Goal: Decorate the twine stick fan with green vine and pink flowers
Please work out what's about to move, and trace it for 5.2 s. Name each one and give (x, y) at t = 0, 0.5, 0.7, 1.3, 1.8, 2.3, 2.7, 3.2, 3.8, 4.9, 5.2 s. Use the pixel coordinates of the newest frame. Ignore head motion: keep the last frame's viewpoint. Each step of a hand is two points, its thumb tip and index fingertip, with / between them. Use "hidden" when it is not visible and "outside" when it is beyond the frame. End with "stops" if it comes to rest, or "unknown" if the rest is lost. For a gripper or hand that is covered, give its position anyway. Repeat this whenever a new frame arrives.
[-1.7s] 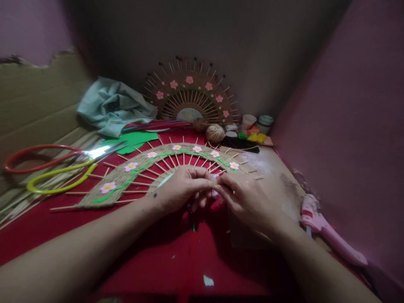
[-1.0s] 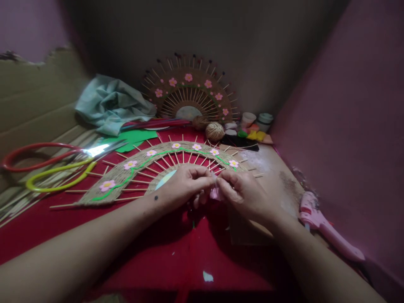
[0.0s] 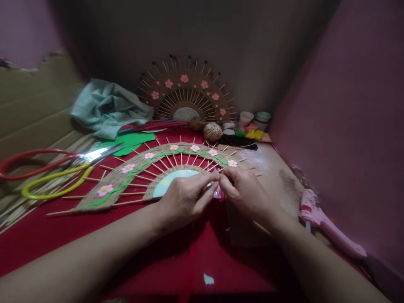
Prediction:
small clear bag of pink clay: (218, 187) (218, 182) (221, 171) (222, 178) (221, 178) (220, 180) (220, 180) (218, 179) (218, 180) (214, 184) (214, 183)
left hand: (214, 188)/(219, 188) (214, 182)/(217, 183) (212, 171)/(209, 174) (216, 185)/(220, 188) (213, 183)/(215, 190) (214, 184)/(209, 193) (214, 184)/(216, 192) (216, 182)/(215, 190) (217, 186)/(220, 181) (217, 186)/(217, 193) (215, 180)/(210, 200)
right hand: (222, 177)/(226, 189) (236, 159)/(236, 170) (229, 158)/(219, 164) (228, 162)/(229, 172) (225, 161)/(228, 174) (222, 162)/(223, 173) (221, 163)/(223, 173) (220, 164)/(220, 174) (220, 163)/(219, 174) (217, 168)/(215, 176) (215, 168)/(215, 176)

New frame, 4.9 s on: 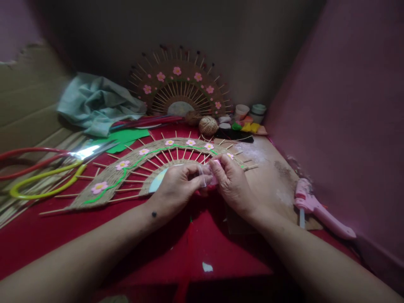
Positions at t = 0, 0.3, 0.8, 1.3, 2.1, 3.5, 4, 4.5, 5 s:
small clear bag of pink clay: (210, 176) (209, 176) (211, 176) (211, 178) (215, 170) (214, 165) (214, 162) (241, 146) (254, 150)
left hand: (212, 178)/(213, 185) (210, 173)/(206, 192) (213, 179)/(212, 190) (222, 183)/(212, 196) (214, 177)/(216, 183) (208, 173)/(213, 175) (201, 163)/(203, 169) (192, 158)/(193, 150) (193, 154)/(192, 154)
right hand: (212, 160)/(210, 169) (210, 160)/(210, 169) (212, 159)/(212, 171) (213, 160)/(213, 171) (208, 162)/(213, 165) (208, 162)/(214, 163) (208, 160)/(217, 158) (234, 146)/(243, 148) (247, 150)/(253, 150)

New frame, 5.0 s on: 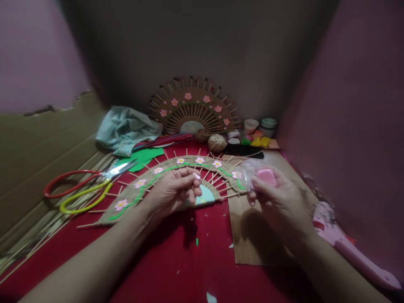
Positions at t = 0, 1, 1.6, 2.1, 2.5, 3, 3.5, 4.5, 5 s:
small clear bag of pink clay: (259, 176) (258, 179) (259, 180) (267, 174) (287, 168) (303, 164) (307, 164) (302, 164) (302, 164)
left hand: (200, 178)/(199, 177) (196, 173)/(189, 178) (196, 172)/(198, 178) (198, 178)/(196, 182) (203, 183)/(203, 183) (217, 169)/(216, 168) (253, 180)/(255, 179) (252, 181)/(250, 179) (249, 182)/(245, 180)
right hand: (252, 177)/(259, 175) (250, 178)/(257, 178) (251, 180)/(257, 178) (263, 175)/(270, 174) (284, 169)/(292, 168) (296, 163)/(306, 159) (300, 163)/(311, 160) (296, 164)/(307, 161) (297, 164)/(308, 162)

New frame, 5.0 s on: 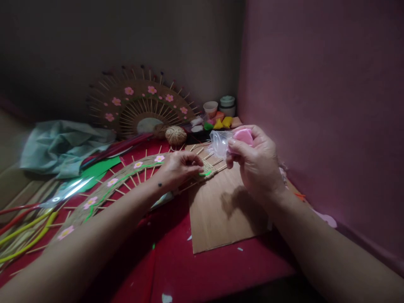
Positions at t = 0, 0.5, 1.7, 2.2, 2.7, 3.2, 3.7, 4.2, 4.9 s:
small clear bag of pink clay: (234, 140) (233, 140) (233, 141) (234, 141) (221, 149) (177, 188) (166, 190) (171, 194) (171, 193)
left hand: (204, 170)/(202, 168) (204, 174)/(206, 172) (194, 175)/(201, 170) (197, 177)/(205, 174) (181, 181)/(175, 189) (159, 195)/(164, 195) (160, 199)/(164, 198) (169, 200)/(173, 196) (169, 200)/(173, 203)
right hand: (230, 142)/(239, 137) (229, 143)/(238, 137) (229, 143)/(238, 138) (229, 143)/(238, 137) (217, 155)/(223, 148) (170, 182)/(177, 182) (165, 179)/(168, 187) (173, 178)/(177, 189) (168, 184)/(176, 191)

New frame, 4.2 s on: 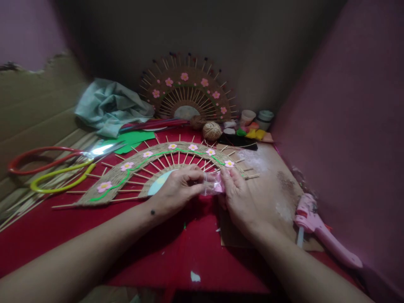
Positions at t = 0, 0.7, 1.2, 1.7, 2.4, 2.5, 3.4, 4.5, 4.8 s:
small clear bag of pink clay: (215, 183) (216, 182) (217, 181) (216, 183) (216, 186) (216, 187) (215, 189) (214, 191) (212, 192)
left hand: (212, 187)/(215, 185) (213, 187)/(215, 191) (215, 185)/(216, 193) (209, 182)/(210, 193) (196, 167)/(200, 160) (195, 167)/(198, 158) (188, 161)/(196, 157) (196, 166)/(197, 160) (215, 153)/(213, 154)
right hand: (222, 169)/(221, 180) (217, 173)/(219, 181) (216, 175)/(218, 180) (210, 182)/(217, 179) (214, 189)/(218, 182) (213, 189)/(217, 183) (211, 192)/(214, 185) stops

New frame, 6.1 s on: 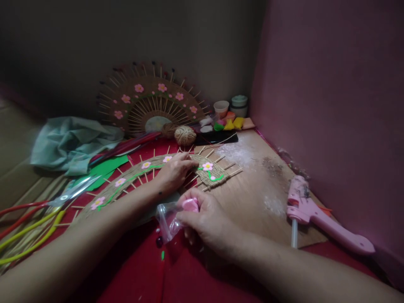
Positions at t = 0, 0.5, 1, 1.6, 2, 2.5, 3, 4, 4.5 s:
left hand: (197, 168)/(200, 168) (185, 164)/(196, 161) (188, 168)/(195, 163) (159, 214)/(161, 217) (166, 209)/(170, 216) (174, 221)/(172, 228) (179, 223)/(186, 219) (178, 225)/(183, 229) (178, 230)/(177, 241)
right hand: (178, 220)/(181, 209) (178, 220)/(181, 208) (177, 216)/(181, 208) (181, 197)/(186, 201) (180, 195)/(183, 203) (178, 195)/(181, 210) (177, 197)/(182, 214) (166, 212)/(175, 211) (171, 208)/(177, 214)

